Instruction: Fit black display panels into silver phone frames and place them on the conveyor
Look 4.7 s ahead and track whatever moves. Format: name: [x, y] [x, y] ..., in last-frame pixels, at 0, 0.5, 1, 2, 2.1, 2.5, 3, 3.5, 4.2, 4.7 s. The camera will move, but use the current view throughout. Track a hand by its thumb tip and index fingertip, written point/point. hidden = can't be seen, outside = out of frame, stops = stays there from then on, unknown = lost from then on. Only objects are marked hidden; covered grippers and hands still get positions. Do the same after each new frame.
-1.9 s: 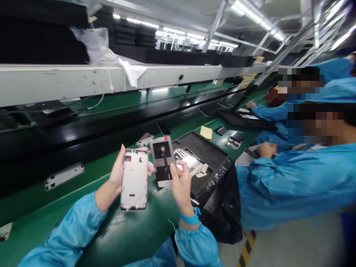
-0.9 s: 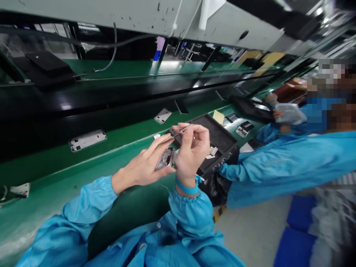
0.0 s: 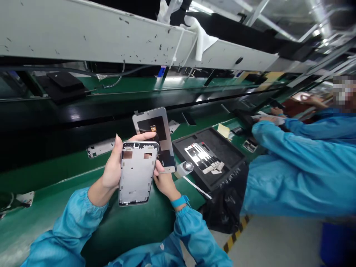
black display panel: [157, 137] [166, 147] [175, 162] [152, 155] [147, 152] [139, 152] [145, 177] [144, 174] [129, 156] [124, 153]
silver phone frame: [137, 173] [143, 183] [135, 157] [142, 162] [141, 161] [135, 160] [150, 179] [150, 176] [131, 157] [133, 155]
left hand: [120, 129]/[158, 133] [123, 134]/[165, 139] [108, 124]/[128, 116] [132, 139]/[134, 134] [135, 140]/[135, 134] [133, 138]/[135, 132] [137, 140]/[163, 145] [132, 136]/[152, 141] [118, 124]/[123, 122] [111, 124]/[118, 121]
right hand: [152, 171]/[150, 163] [182, 169]/[153, 166] [173, 188]/[173, 159] [151, 190]/[152, 155] [147, 190]/[149, 156] [132, 181]/[137, 153] [170, 147]/[146, 157] [163, 160]/[148, 166] [147, 180]/[153, 196] [146, 186]/[135, 197]

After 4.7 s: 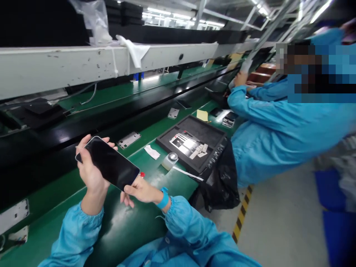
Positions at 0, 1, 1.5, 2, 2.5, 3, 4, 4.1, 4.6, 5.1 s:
black display panel: [110, 163] [155, 122] [166, 112] stops
black display panel: hidden [186, 141] [186, 141] [181, 146] [182, 144] [187, 132] [161, 139] [153, 136] [125, 118] [155, 138]
silver phone frame: [174, 113] [174, 113] [174, 113] [170, 103] [138, 131] [144, 159] [163, 159] [157, 153] [125, 151] [139, 167]
clear film with red tab: hidden hidden hidden hidden hidden hidden [168, 130] [170, 134] [141, 178] [140, 177]
right hand: [126, 187]/[124, 201] [182, 153]/[187, 141] [184, 158]/[185, 144] [185, 154]/[188, 142] [185, 152]/[189, 142] [181, 138]/[182, 139] [173, 126]/[169, 131] [174, 131]/[171, 136] [139, 174]/[143, 178] [168, 146]/[145, 153]

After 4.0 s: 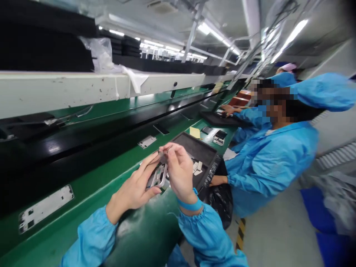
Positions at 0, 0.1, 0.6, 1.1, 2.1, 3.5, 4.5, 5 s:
black display panel: [159, 158] [150, 154] [122, 136] [153, 157] [151, 179] [140, 185] [126, 179] [119, 176]
silver phone frame: [159, 177] [151, 170] [115, 166] [135, 185] [119, 167] [141, 185] [125, 179] [118, 177]
clear film with red tab: [165, 151] [167, 154] [135, 197] stops
left hand: [161, 190]/[163, 157] [150, 180]/[155, 154] [91, 144]/[123, 135] [116, 156]/[149, 151] [101, 150]/[112, 140] [128, 152]/[146, 157] [91, 150]/[111, 149] [67, 160]/[103, 150]
right hand: [171, 147]/[166, 151] [171, 151]/[168, 156] [134, 193]/[138, 197] [166, 166]/[142, 172] [155, 199]/[147, 174] [157, 159]/[141, 160] [145, 197]/[152, 213] [129, 207]/[135, 216]

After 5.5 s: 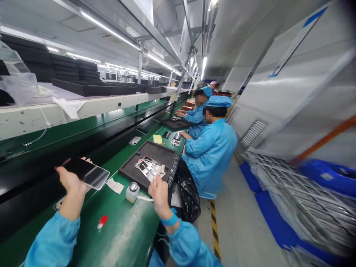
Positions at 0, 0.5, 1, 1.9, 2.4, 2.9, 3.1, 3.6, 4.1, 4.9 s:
black display panel: [87, 173] [109, 154] [114, 152] [122, 148] stops
silver phone frame: [87, 173] [110, 154] hidden hidden hidden hidden hidden hidden hidden hidden
black display panel: hidden [146, 170] [146, 170] [148, 167] [148, 163] [113, 173] [114, 176] [71, 157] [98, 167] [131, 177]
silver phone frame: [135, 140] [135, 140] [135, 140] [127, 137] [100, 194] [122, 199] [130, 193] [95, 183] [96, 204] [101, 195]
left hand: [58, 165]/[76, 158] [107, 140]/[106, 142] unknown
right hand: [140, 178]/[149, 194] [171, 170]/[174, 184] [147, 180]/[150, 166] [152, 175]/[154, 166] [150, 162]/[147, 169] [124, 177]/[120, 166] [124, 173]/[122, 166] [112, 198]/[114, 204] [119, 187]/[108, 191] [130, 190]/[121, 183]

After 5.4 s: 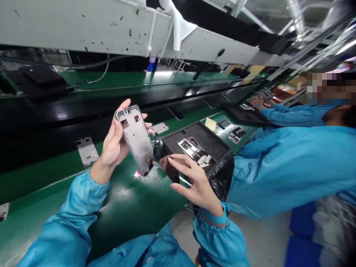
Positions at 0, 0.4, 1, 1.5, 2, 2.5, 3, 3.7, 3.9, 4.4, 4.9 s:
black display panel: [166, 158] [153, 151] [149, 140] [156, 165] [153, 154] [146, 149] [144, 147] [167, 119] [168, 117] stops
silver phone frame: [137, 139] [140, 138] [143, 150] [155, 165] [151, 154] [145, 149] [142, 147] [157, 119] hidden hidden hidden
silver phone frame: [160, 128] [160, 128] [160, 128] [160, 128] [160, 128] [160, 128] [160, 128] [160, 128] [160, 128] [160, 128] [224, 106]
left hand: [117, 118]/[131, 101] [131, 129]/[133, 112] [146, 135]/[141, 118] [151, 128]/[166, 139] [139, 122]/[149, 126] [125, 113]/[138, 120] [111, 116]/[131, 120] [147, 96]/[157, 99] unknown
right hand: [168, 184]/[166, 159] [161, 182]/[158, 153] [146, 170]/[145, 143] [178, 141]/[155, 150] [166, 155]/[151, 160] [153, 169]/[153, 185] [136, 174]/[138, 185] [201, 148]/[185, 156] [199, 149]/[198, 145] [194, 155]/[196, 148] [193, 156]/[199, 146]

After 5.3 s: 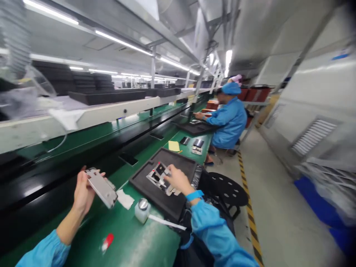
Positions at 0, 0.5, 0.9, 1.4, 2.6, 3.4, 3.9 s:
black display panel: [162, 174] [100, 201] [79, 218] [76, 218] [74, 200] [97, 224] [76, 250]
silver phone frame: [102, 188] [90, 254] [99, 261] [117, 221] [78, 250] [76, 239] [78, 220]
left hand: [85, 170]/[87, 166] [34, 224]/[84, 201] [23, 257]/[93, 218] [77, 266]/[93, 216] [7, 225]/[73, 200] outside/[45, 197] outside/[28, 191]
right hand: [167, 178]/[168, 172] [92, 218]/[110, 201] [87, 237]/[102, 202] [83, 214]/[94, 201] [105, 227]/[89, 222] outside/[93, 224] outside/[79, 245]

